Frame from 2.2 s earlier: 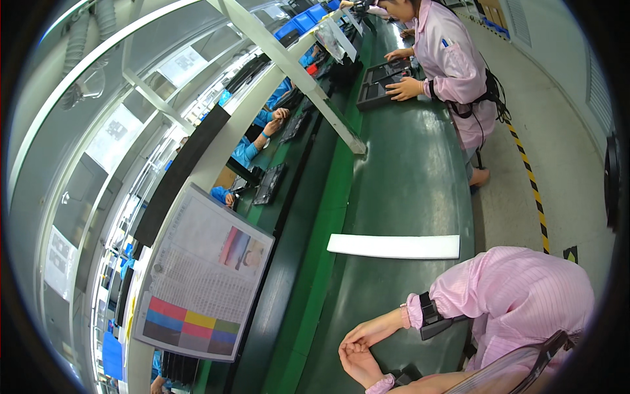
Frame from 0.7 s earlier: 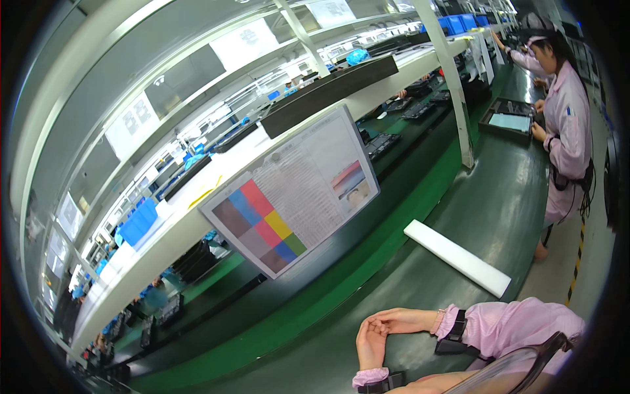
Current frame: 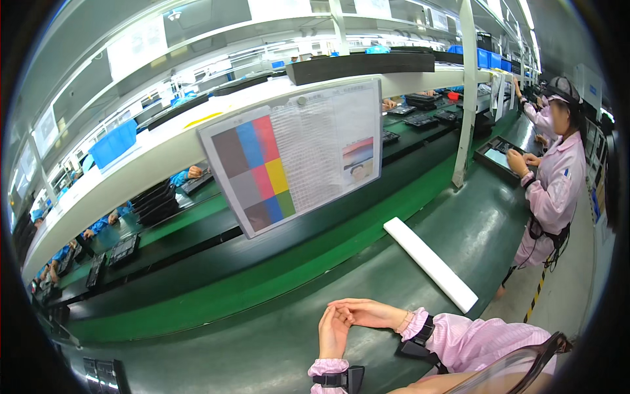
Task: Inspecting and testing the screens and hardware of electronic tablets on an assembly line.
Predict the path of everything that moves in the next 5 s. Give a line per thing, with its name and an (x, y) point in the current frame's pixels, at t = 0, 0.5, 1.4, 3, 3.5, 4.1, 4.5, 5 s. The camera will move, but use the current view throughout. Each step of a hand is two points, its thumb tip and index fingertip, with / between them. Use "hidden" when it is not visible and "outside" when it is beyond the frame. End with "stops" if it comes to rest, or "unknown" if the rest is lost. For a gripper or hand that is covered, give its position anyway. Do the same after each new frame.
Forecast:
left hand: (332, 310)/(341, 311) (332, 310)/(341, 310) (324, 312)/(335, 311) (316, 313)/(327, 312) (317, 312)/(327, 313) (317, 313)/(329, 311) (323, 310)/(334, 309) (324, 310)/(338, 310)
right hand: (347, 306)/(331, 307) (347, 307)/(332, 309) (343, 309)/(329, 311) (305, 318)/(310, 313) (334, 324)/(332, 313) (324, 311)/(314, 316) (341, 305)/(328, 312) (344, 303)/(331, 311)

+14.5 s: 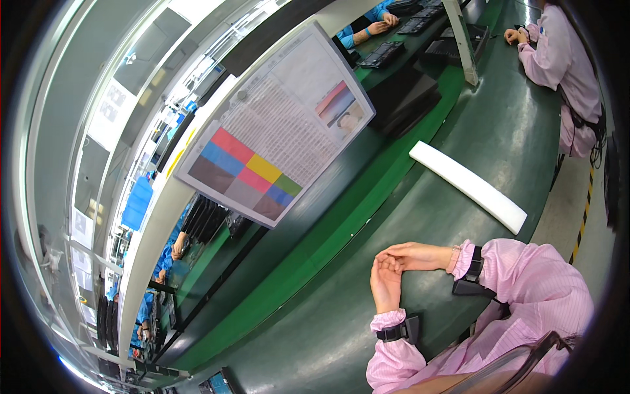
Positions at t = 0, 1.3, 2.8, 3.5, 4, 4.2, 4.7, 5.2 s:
white foam strip: (470, 184) (470, 184) (470, 184) (470, 184) (470, 184) (470, 184) (505, 148) (511, 156)
right hand: (391, 253)/(380, 261) (392, 253)/(380, 261) (392, 257)/(380, 261) (391, 257)/(378, 261) (403, 251)/(393, 251) (454, 224)/(444, 203) (491, 176)/(494, 155) (438, 124)/(438, 111)

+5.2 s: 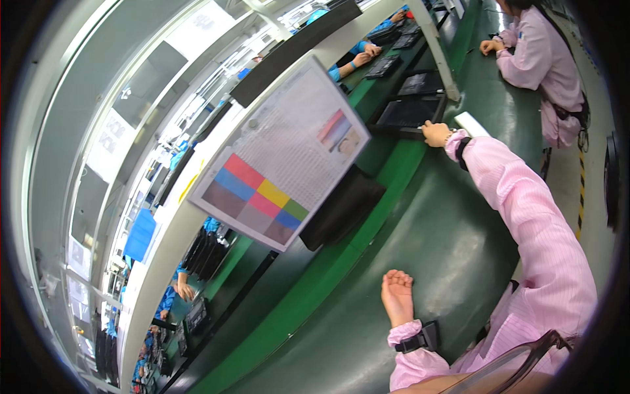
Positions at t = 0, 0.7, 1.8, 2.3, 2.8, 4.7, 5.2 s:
white foam strip: (478, 133) (478, 133) (478, 133) (478, 133) (478, 133) (478, 133) (490, 153)
black foam tray with two tablets: (413, 103) (399, 137) (394, 211) (406, 266) (407, 278) stops
left hand: (385, 280)/(395, 276) (385, 281)/(394, 277) (316, 281)/(319, 280) (311, 292)/(310, 290) (349, 348)/(341, 339) (422, 358)/(384, 352) (414, 361)/(370, 357)
right hand: (428, 145)/(426, 133) (395, 193)/(396, 181) (394, 298)/(394, 290) (410, 365)/(409, 360) (446, 316)/(439, 302) (417, 254)/(405, 246) (513, 188)/(509, 163)

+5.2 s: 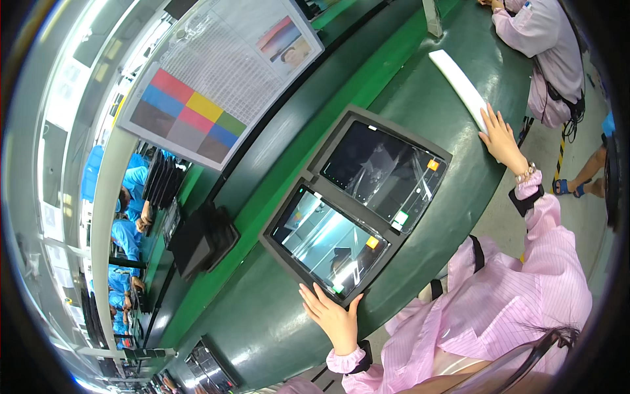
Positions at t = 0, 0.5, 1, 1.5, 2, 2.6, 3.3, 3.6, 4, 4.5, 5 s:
white foam strip: (466, 92) (345, 175) (330, 201) (331, 200) (366, 142) (389, 127) (419, 109) (427, 114) (427, 120) stops
left hand: (362, 299)/(316, 289) (357, 309)/(322, 304) (361, 304)/(335, 296) (361, 301)/(338, 290) (380, 283)/(351, 268) (422, 245)/(403, 222) (311, 271)/(288, 258) (308, 263)/(287, 251) (336, 298)/(328, 286) (325, 295)/(318, 285) (297, 264)/(286, 253)
right hand: (486, 138)/(485, 111) (400, 225)/(383, 205) (384, 246)/(363, 223) (381, 248)/(362, 225) (412, 194)/(399, 173) (433, 169)/(422, 152) (457, 143)/(448, 123) (448, 152)/(437, 129) (418, 230)/(411, 221) (413, 216)/(402, 205) (419, 203)/(407, 195)

